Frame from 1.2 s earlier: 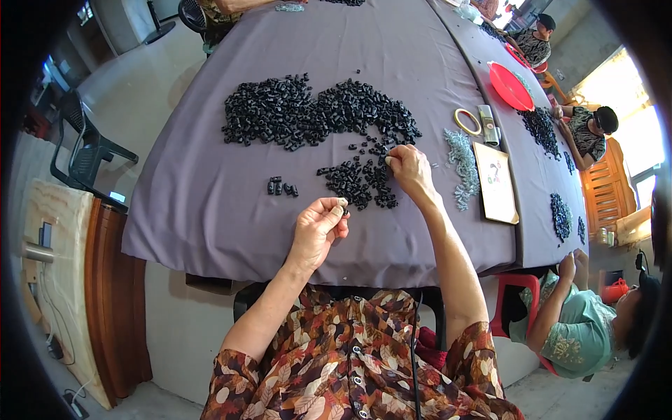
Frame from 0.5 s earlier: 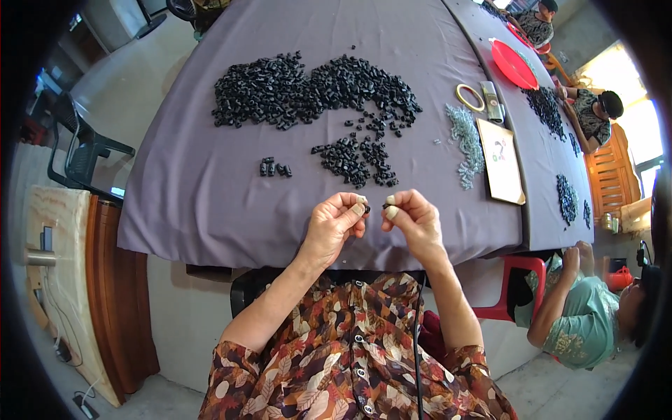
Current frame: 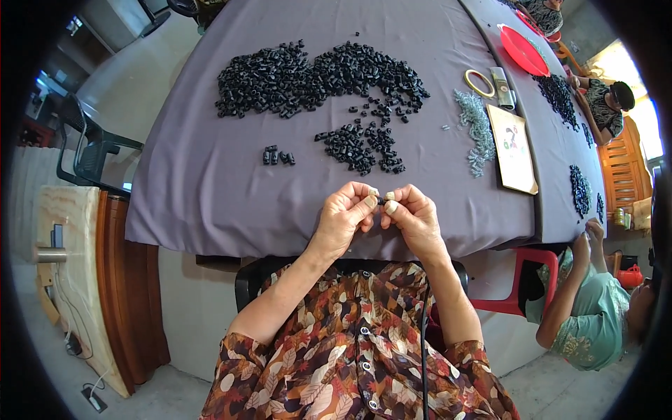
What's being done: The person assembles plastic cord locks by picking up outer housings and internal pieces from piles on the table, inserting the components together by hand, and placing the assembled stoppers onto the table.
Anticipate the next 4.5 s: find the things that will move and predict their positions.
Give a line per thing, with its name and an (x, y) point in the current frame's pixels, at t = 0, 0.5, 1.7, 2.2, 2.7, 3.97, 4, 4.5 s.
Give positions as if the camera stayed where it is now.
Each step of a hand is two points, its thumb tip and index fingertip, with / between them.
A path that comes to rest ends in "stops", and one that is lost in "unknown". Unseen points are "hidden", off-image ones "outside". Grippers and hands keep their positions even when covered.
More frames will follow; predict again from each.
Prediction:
black cord lock housing: (376, 201) (380, 206) hidden hidden hidden (298, 166) stops
left hand: (374, 195)/(374, 195) (376, 200)/(377, 202) (379, 204)/(379, 198) (336, 176)/(333, 174) (305, 160)/(301, 161) (359, 177)/(367, 170) (360, 179)/(368, 173) (361, 187)/(367, 184)
right hand: (388, 202)/(389, 202) (388, 206)/(391, 208) (379, 219)/(379, 207) (368, 180)/(365, 167) (367, 156)/(365, 156) (377, 181)/(378, 176) (378, 182)/(379, 177) (452, 135)/(451, 127)

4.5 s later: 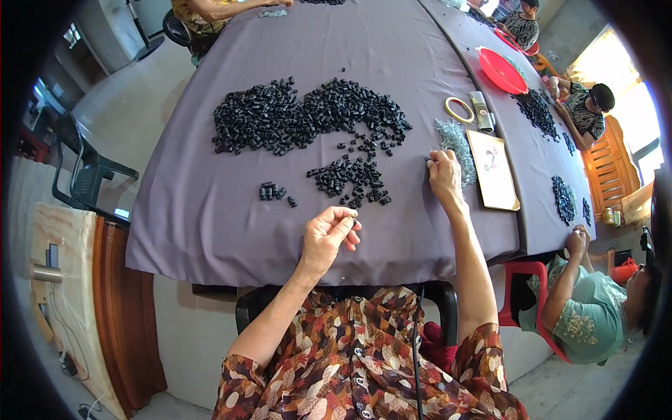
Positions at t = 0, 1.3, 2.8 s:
black cord lock housing: (354, 218) (362, 229) (340, 217)
small metal spring: (428, 159) (375, 228) hidden
left hand: (350, 219)/(355, 215) (362, 233)/(364, 219) (342, 222)/(340, 219)
right hand: (433, 162)/(432, 155) (378, 230)/(377, 227) (365, 213)/(365, 208)

